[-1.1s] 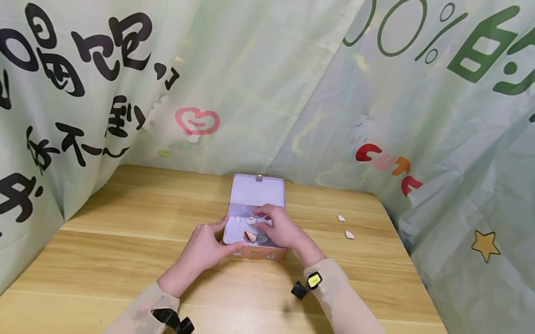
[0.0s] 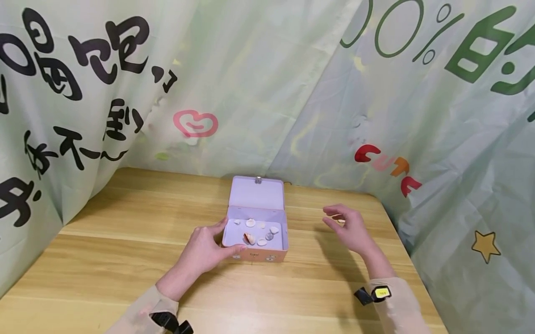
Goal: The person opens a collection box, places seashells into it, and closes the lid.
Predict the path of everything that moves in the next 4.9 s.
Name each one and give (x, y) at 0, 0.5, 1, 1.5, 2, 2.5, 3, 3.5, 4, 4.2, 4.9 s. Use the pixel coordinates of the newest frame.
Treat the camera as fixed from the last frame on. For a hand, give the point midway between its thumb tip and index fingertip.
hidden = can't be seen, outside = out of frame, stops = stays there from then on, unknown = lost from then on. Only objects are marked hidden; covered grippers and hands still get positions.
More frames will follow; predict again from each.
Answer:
small white seashell: (348, 236) (348, 236) (348, 236) (350, 236) (352, 234) (348, 229) (341, 225) (332, 218) (314, 216) (306, 214) (278, 212)
right hand: (328, 216) (346, 221) (351, 230) (352, 235) (353, 233) (349, 228) (342, 224) (333, 218) (312, 215) (304, 214) (277, 214)

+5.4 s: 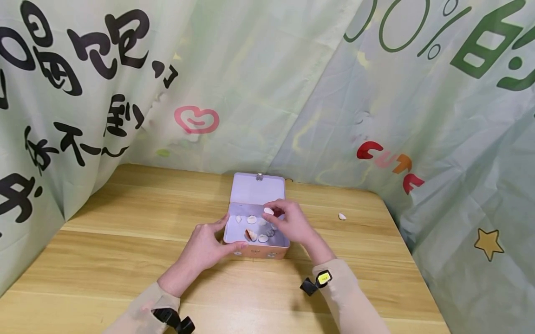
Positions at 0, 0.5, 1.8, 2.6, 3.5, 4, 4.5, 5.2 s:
small white seashell: (268, 211) (262, 212) (247, 224) stops
right hand: (267, 214) (261, 215) (267, 216) (310, 211) (341, 210) (344, 214) (344, 217) (343, 211)

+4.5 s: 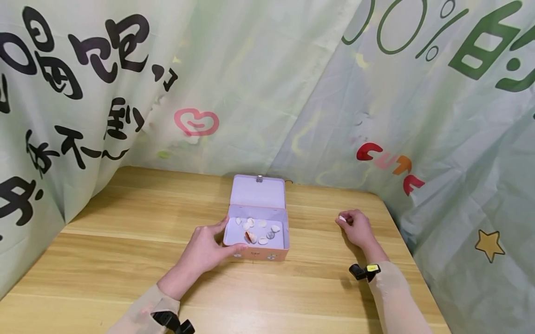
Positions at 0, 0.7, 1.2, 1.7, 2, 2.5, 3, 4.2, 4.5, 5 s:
small white seashell: (342, 219) (341, 214) (335, 209) (325, 208) (318, 207) (304, 207) (288, 210) (264, 217) (262, 219) (260, 224)
right hand: (344, 218) (343, 213) (337, 209) (325, 208) (318, 208) (303, 208) (287, 212) (264, 221) (262, 222) (260, 227)

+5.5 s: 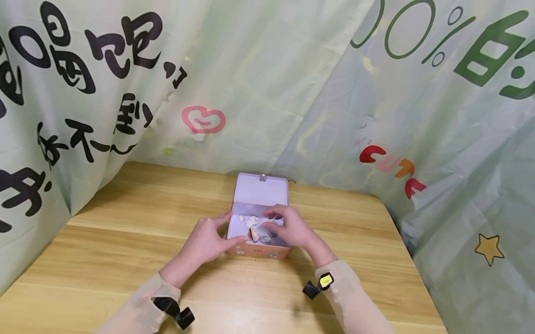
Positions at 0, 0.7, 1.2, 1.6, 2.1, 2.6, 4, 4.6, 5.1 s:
left hand: (243, 224) (237, 201) (236, 192) (239, 187) (243, 185) stops
right hand: (267, 222) (286, 206) (291, 200) (293, 197) (290, 195) (292, 193) (296, 188) (298, 191) (299, 194)

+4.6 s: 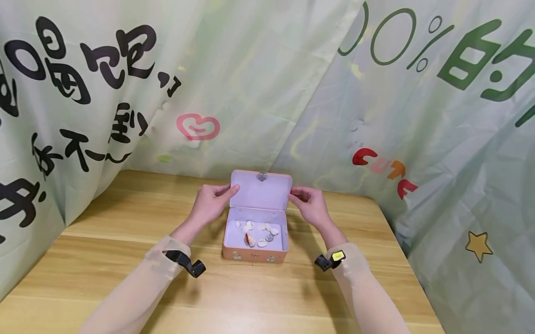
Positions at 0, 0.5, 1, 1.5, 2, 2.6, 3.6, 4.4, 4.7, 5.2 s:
pink tin box with hinged lid: (257, 218) (258, 220) (258, 223) (258, 225) (258, 226) (258, 229) stops
left hand: (240, 186) (241, 188) (242, 192) (243, 193) (243, 197) (240, 199) (240, 209) (240, 222) (239, 227) (237, 233)
right hand: (293, 194) (293, 197) (294, 202) (295, 206) (290, 218) (267, 216) (265, 229) (263, 246) (262, 252) (261, 260)

